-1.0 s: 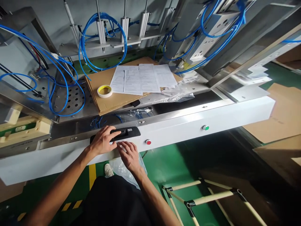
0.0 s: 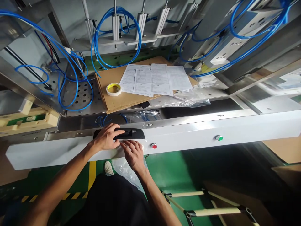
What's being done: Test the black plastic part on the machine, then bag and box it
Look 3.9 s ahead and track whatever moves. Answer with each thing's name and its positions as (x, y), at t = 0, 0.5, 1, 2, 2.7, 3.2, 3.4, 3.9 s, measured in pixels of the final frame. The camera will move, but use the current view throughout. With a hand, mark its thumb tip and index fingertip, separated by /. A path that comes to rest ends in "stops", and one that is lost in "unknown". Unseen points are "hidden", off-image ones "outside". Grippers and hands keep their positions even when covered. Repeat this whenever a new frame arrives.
left hand: (116, 137)/(124, 132) (107, 146)/(110, 142) (102, 140)/(104, 140) (103, 136)/(104, 130) (116, 138)/(116, 132) (114, 130)/(115, 130) (116, 129)/(113, 131) (116, 140)/(117, 131)
right hand: (125, 147)/(120, 141) (125, 144)/(120, 138) (123, 142)/(122, 138) (122, 132)/(121, 130) (120, 145)/(115, 137) (121, 133)/(117, 130) (120, 132)/(119, 132) (136, 137)/(132, 136)

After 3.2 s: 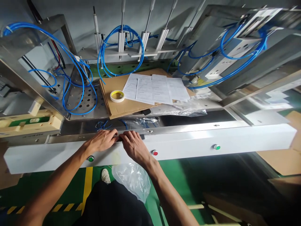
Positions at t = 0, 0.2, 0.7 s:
long black plastic part: (121, 137) (119, 140) (125, 142)
left hand: (116, 135)/(117, 136) (118, 134)/(115, 137) (117, 146)/(118, 136)
right hand: (123, 139)/(119, 135) (121, 138)/(121, 138) (138, 143)/(134, 142)

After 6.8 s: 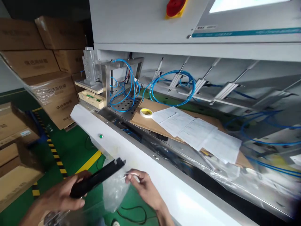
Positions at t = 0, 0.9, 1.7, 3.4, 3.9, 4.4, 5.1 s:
long black plastic part: hidden (117, 121) (97, 124) (95, 94) stops
right hand: (125, 174)/(125, 182) (148, 144)/(161, 148) (119, 140)/(126, 130) (100, 97)/(104, 96) (104, 96)/(102, 97) (103, 93)/(104, 93) (99, 101)/(105, 98)

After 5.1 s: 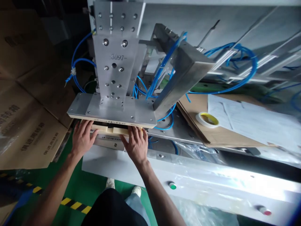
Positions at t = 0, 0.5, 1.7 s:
long black plastic part: (110, 124) (110, 131) (110, 131)
left hand: (98, 129)/(95, 119) (96, 158)/(92, 148) (172, 211)/(160, 195)
right hand: (121, 134)/(128, 124) (146, 187)/(144, 179) outside

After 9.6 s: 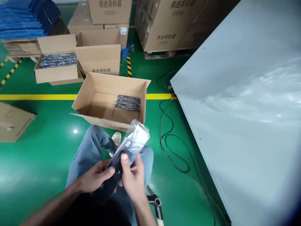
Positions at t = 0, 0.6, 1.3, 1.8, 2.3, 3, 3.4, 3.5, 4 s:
black plastic part in clear bag: (120, 160) (107, 180) (106, 135) (114, 132) (114, 136) (112, 141) (110, 149) (114, 150) (112, 172)
left hand: (113, 164)/(122, 173) (103, 174)/(102, 190) (97, 143)/(108, 150) (108, 154)/(114, 153) (109, 156)/(115, 152) (107, 154)/(114, 152) (105, 149)/(112, 153) (113, 160)/(115, 160) (110, 171)/(117, 174)
right hand: (124, 151)/(122, 147) (144, 153)/(145, 158) (101, 172)/(106, 164) (109, 162)/(113, 160) (111, 160)/(112, 158) (120, 157)/(119, 160) (116, 155)/(122, 150) (121, 150)/(126, 144) unknown

